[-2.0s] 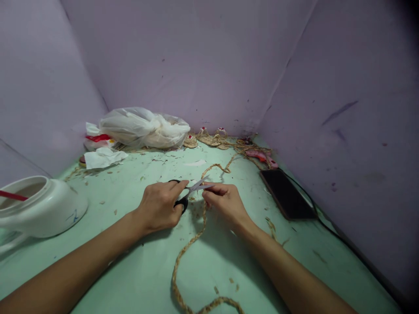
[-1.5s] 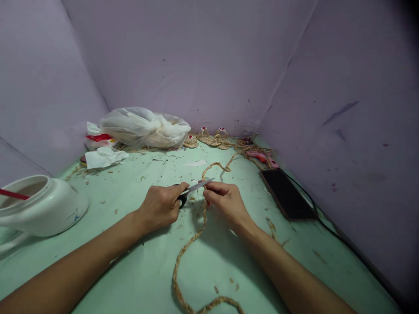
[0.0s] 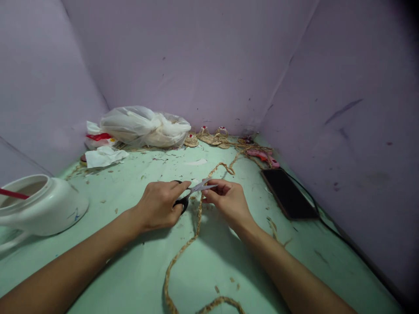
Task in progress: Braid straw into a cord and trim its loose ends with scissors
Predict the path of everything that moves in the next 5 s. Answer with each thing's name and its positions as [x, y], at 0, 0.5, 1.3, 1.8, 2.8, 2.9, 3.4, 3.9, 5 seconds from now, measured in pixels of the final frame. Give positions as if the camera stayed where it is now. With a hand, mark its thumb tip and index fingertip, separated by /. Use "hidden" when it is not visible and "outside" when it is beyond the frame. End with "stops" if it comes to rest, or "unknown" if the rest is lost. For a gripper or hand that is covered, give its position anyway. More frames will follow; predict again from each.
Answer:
black-handled scissors: [192, 191] [191, 190] [185, 181] [192, 192] [191, 189] [191, 189] [182, 176] [192, 190] [190, 189]
braided straw cord: [200, 208] [199, 208] [196, 207] [198, 203] [203, 206] [203, 206] [203, 206] [206, 206] [213, 205]
left hand: [178, 202]/[190, 184] [175, 201]/[190, 184] [191, 198]/[191, 186] [203, 211]/[196, 197] [176, 199]/[190, 181] [176, 200]/[191, 182] [185, 192]/[187, 182] [179, 202]/[190, 183] [177, 200]/[189, 183]
right hand: [202, 191]/[199, 185] [203, 194]/[198, 187] [201, 194]/[205, 178] [203, 186]/[206, 178] [204, 193]/[203, 189] [204, 193]/[203, 190] [203, 194]/[204, 183] [208, 195]/[202, 188] [203, 191]/[202, 187]

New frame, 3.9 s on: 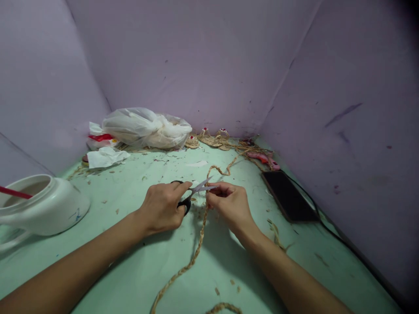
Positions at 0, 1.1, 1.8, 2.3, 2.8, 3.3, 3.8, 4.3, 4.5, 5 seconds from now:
black-handled scissors: [192, 191] [191, 191] [190, 193] [189, 196] [186, 180] [168, 167] [167, 170] [165, 171] [167, 172] [188, 187]
braided straw cord: [207, 208] [213, 206] [214, 206] [213, 206] [187, 217] [188, 207] [189, 200] [190, 202] [190, 203] [205, 186]
left hand: [180, 204]/[191, 185] [178, 201]/[190, 185] [174, 204]/[190, 186] [172, 204]/[191, 193] [192, 194]/[192, 181] [180, 180]/[178, 167] [178, 177]/[173, 166] [176, 178]/[170, 169] [177, 180]/[171, 170] [176, 201]/[188, 187]
right hand: [209, 197]/[203, 189] [204, 192]/[203, 189] [203, 198]/[205, 198] [203, 198]/[206, 198] [188, 223]/[189, 224] [187, 221]/[192, 220] [186, 203]/[181, 205] [187, 206]/[181, 203] [185, 208]/[180, 206] [208, 189]/[208, 191]

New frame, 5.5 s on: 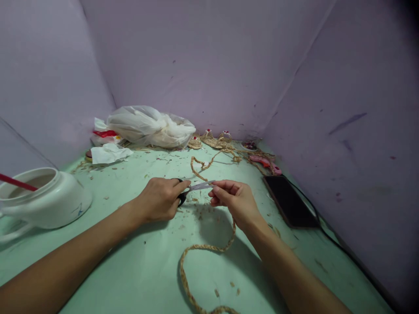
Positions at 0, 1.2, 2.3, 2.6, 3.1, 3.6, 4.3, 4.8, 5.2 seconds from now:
black-handled scissors: [190, 188] [190, 190] [192, 192] [192, 195] [190, 198] [179, 168] [178, 167] [181, 166] [184, 175]
braided straw cord: [211, 184] [210, 186] [206, 194] [205, 197] [204, 197] [199, 199] [191, 203] stops
left hand: [177, 198]/[189, 184] [175, 199]/[189, 185] [179, 205]/[192, 187] [177, 207]/[192, 191] [173, 205]/[187, 204] [190, 183]/[184, 170] [191, 180]/[184, 167] [188, 182]/[184, 168] [195, 187]/[188, 176]
right hand: [212, 188]/[211, 186] [210, 190]/[212, 188] [204, 196]/[202, 190] [204, 202]/[200, 196] [205, 203]/[201, 198] [199, 207]/[200, 201] [189, 210]/[185, 208] [190, 207]/[190, 201] [192, 207]/[190, 205]

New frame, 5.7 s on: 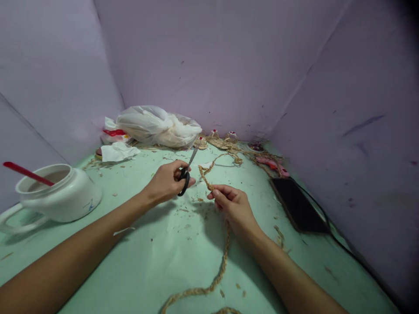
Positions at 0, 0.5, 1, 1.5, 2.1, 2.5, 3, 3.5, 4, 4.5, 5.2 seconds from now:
black-handled scissors: [187, 168] [195, 187] [195, 188] [193, 190] [193, 177] [192, 176] [192, 176] [196, 180] [199, 185] stops
braided straw cord: [211, 189] [221, 184] [222, 185] [220, 186] [220, 186] [218, 186] [219, 185] [222, 192] [218, 191] [216, 193] [220, 192]
left hand: [196, 181]/[191, 174] [183, 198]/[193, 190] [179, 198]/[188, 200] [178, 200]/[187, 200] [182, 190]/[191, 188] [184, 188]/[193, 180] [186, 187]/[193, 179] [185, 192]/[197, 182] [186, 196]/[199, 179] [182, 197]/[198, 183] [185, 196]/[199, 176]
right hand: [211, 190]/[209, 189] [223, 185]/[224, 186] [225, 187]/[225, 188] [219, 185]/[226, 189] [219, 185]/[223, 184] [218, 186]/[220, 183] [219, 186]/[218, 183] [221, 185]/[218, 184] [215, 187]/[211, 186] [214, 189]/[210, 193] [216, 188]/[213, 187]

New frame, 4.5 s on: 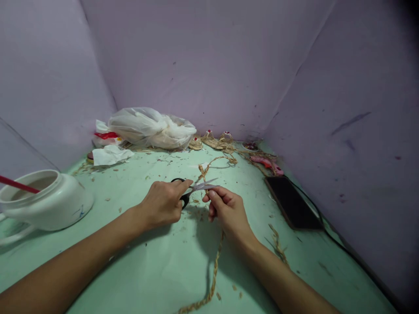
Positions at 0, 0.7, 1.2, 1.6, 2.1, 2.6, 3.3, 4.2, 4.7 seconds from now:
black-handled scissors: [192, 188] [194, 187] [193, 190] [193, 191] [182, 172] [184, 182] [195, 194] stops
braided straw cord: [210, 194] [213, 194] [214, 196] [213, 195] [211, 191] [196, 202] [198, 201] [208, 206] [208, 207]
left hand: [176, 200]/[192, 185] [179, 199]/[193, 178] [176, 200]/[191, 181] [174, 200]/[191, 188] [187, 188]/[185, 175] [194, 192]/[190, 181] [203, 210]/[192, 194] [184, 207]/[196, 186] [181, 206]/[196, 187]
right hand: [208, 191]/[204, 195] [210, 190]/[206, 189] [209, 192]/[205, 190] [210, 193]/[207, 194] [209, 190]/[206, 187] [195, 202]/[197, 205] [199, 201]/[203, 186] [206, 197]/[205, 179] [205, 198]/[203, 182]

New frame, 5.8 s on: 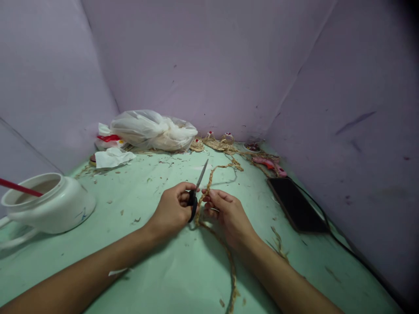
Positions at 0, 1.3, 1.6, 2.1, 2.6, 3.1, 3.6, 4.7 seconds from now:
black-handled scissors: [196, 190] [199, 199] [199, 198] [196, 199] [197, 189] [198, 194] [196, 188] [193, 192]
braided straw cord: [201, 201] [207, 206] [208, 205] [208, 206] [204, 205] [204, 210] [216, 196] [213, 200]
left hand: [203, 209]/[200, 192] [187, 212]/[200, 193] [184, 211]/[198, 193] [181, 209]/[197, 197] [205, 207]/[201, 193] [205, 212]/[204, 200] [187, 202]/[196, 187] [179, 199]/[192, 184]
right hand: [207, 193]/[203, 194] [215, 188]/[218, 189] [215, 190]/[216, 190] [216, 192]/[216, 190] [211, 191]/[212, 193] [206, 200]/[207, 195] [211, 195]/[218, 194] [212, 197]/[212, 188]

